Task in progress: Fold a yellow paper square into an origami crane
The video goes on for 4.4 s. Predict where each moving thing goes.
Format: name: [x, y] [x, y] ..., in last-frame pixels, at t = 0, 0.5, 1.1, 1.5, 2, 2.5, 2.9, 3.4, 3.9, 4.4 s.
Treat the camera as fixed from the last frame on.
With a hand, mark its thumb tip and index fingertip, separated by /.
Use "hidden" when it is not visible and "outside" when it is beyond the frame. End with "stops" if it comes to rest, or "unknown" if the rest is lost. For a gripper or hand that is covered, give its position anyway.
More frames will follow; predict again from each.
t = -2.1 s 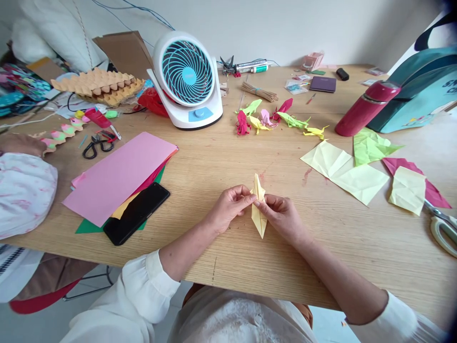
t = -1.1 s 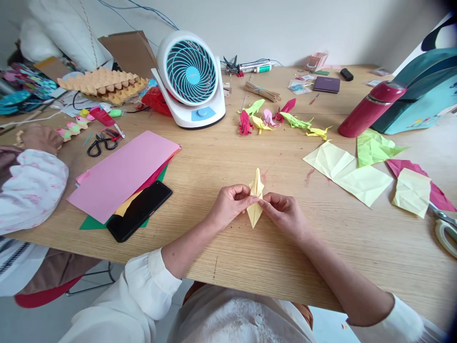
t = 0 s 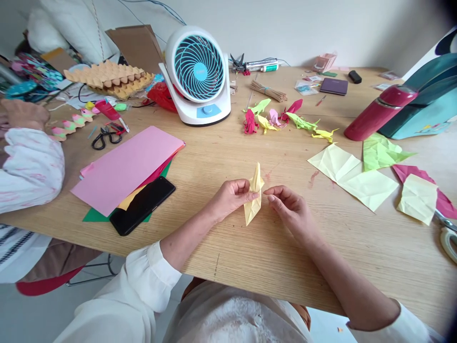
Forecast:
pale yellow folded origami paper: [253, 195] [267, 201] [277, 194] [282, 191] [273, 195] [280, 191] [273, 197] [266, 197] [271, 226] [271, 230]
left hand: [265, 197]/[255, 196] [269, 206]/[263, 192] [267, 204]/[260, 216] [262, 199]/[255, 212] [268, 204]/[261, 213] [265, 202]/[250, 217] [265, 197]/[259, 199] [256, 199]/[256, 202] [260, 225]/[261, 228] [263, 235]/[269, 224]
right hand: [268, 196]/[265, 198] [264, 201]/[266, 203] [279, 188]/[279, 192] [289, 183]/[290, 191] [277, 189]/[276, 192] [286, 184]/[286, 190] [276, 191]/[275, 193] [268, 199]/[268, 189] [291, 233]/[284, 229] [285, 237]/[281, 229]

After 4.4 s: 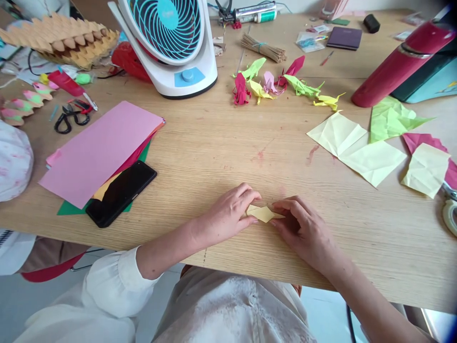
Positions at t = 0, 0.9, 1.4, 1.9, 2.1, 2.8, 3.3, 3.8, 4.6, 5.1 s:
pale yellow folded origami paper: [263, 213] [264, 189] [264, 200] [264, 201] [264, 201] [259, 202] stops
left hand: [255, 219]/[260, 207] [260, 206]/[248, 215] [256, 202]/[259, 197] [255, 202]/[256, 196] [255, 204]/[255, 197] [256, 205]/[260, 199] [257, 207]/[261, 198] [258, 204]/[262, 201] [260, 211]/[260, 208] [262, 205]/[261, 205]
right hand: [277, 219]/[273, 211] [273, 193]/[273, 201] [271, 201]/[272, 207] [274, 199]/[275, 208] [275, 199]/[276, 208] [272, 203]/[262, 202] [269, 206]/[262, 203] [269, 208]/[261, 201] [270, 207]/[262, 208] [269, 204]/[262, 205]

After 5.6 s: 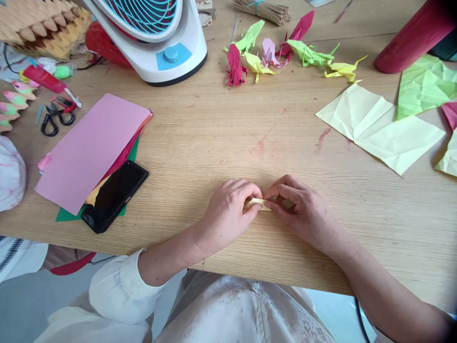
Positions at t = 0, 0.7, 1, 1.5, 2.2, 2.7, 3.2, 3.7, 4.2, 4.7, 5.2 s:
pale yellow folded origami paper: [258, 204] [264, 205] [264, 205] [265, 203] [262, 201] [262, 203] [262, 208] [266, 208] stops
left hand: [258, 203]/[258, 204] [256, 203]/[256, 205] [256, 206]/[258, 207] [256, 217]/[261, 209] [261, 234]/[264, 208] [255, 236]/[255, 209] [247, 222]/[251, 207] [255, 211]/[257, 207] [255, 212]/[263, 209] [257, 210]/[259, 210] [254, 208]/[257, 212]
right hand: [270, 202]/[266, 203] [277, 202]/[269, 205] [279, 202]/[272, 207] [288, 210]/[270, 209] [283, 220]/[262, 206] [285, 222]/[268, 207] [286, 231]/[270, 213] [288, 230]/[271, 213] [288, 230]/[273, 211] [288, 229]/[273, 211] [286, 226]/[274, 216]

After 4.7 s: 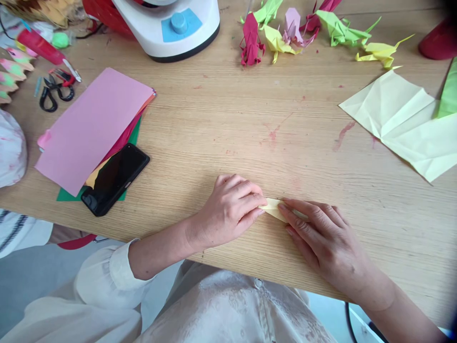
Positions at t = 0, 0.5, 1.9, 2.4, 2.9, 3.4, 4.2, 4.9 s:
pale yellow folded origami paper: [273, 208] [275, 208] [266, 207] [269, 209] [270, 206] [269, 206] [267, 207] [265, 203]
left hand: [263, 208]/[265, 207] [260, 204]/[262, 209] [252, 202]/[254, 206] [250, 200]/[253, 204] [252, 200]/[253, 204] [252, 200]/[253, 202] [249, 199]/[253, 201] [253, 223]/[270, 205]
right hand: [294, 229]/[280, 209] [293, 227]/[281, 215] [277, 208]/[279, 217] [286, 213]/[280, 216] [289, 230]/[267, 213] [286, 231]/[268, 209] [286, 228]/[271, 211] [286, 228]/[268, 213]

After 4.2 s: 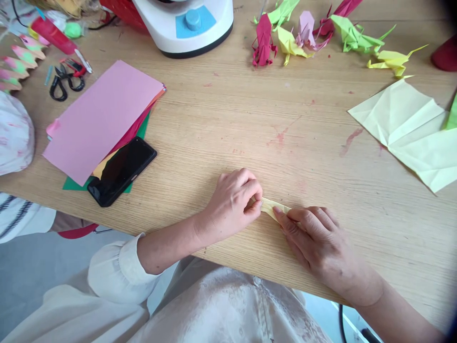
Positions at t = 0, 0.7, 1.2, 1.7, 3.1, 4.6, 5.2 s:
pale yellow folded origami paper: [271, 208] [270, 204] [270, 206] [270, 205] [274, 210] [283, 210] [271, 198]
left hand: [253, 199]/[257, 201] [256, 222]/[274, 206] [246, 220]/[267, 203] [241, 218]/[263, 202] [263, 197]/[262, 201] [278, 206]/[277, 160] [267, 199]/[258, 202]
right hand: [289, 230]/[275, 212] [289, 230]/[272, 214] [291, 230]/[274, 213] [285, 229]/[270, 211] [294, 228]/[279, 212] [279, 207]/[288, 213] [279, 208]/[279, 222]

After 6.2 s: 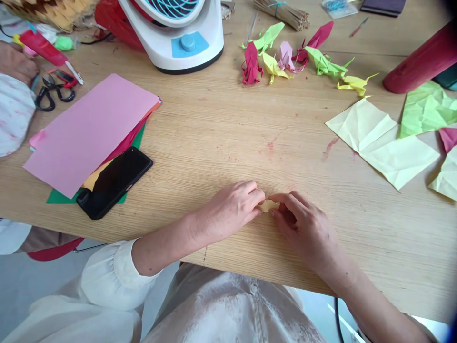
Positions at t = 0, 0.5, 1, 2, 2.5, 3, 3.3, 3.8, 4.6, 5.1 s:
left hand: [260, 208]/[260, 207] [258, 206]/[259, 209] [255, 209]/[257, 215] [260, 208]/[261, 212] [259, 205]/[256, 210] [259, 203]/[256, 208] [259, 202]/[257, 207] [260, 202]/[257, 207] [256, 201]/[255, 207] [246, 201]/[256, 203]
right hand: [277, 210]/[270, 204] [278, 209]/[271, 212] [281, 219]/[274, 216] [277, 216]/[271, 216] [275, 210]/[275, 215] [276, 209]/[277, 214] [278, 210]/[277, 214] [284, 226]/[269, 212] stops

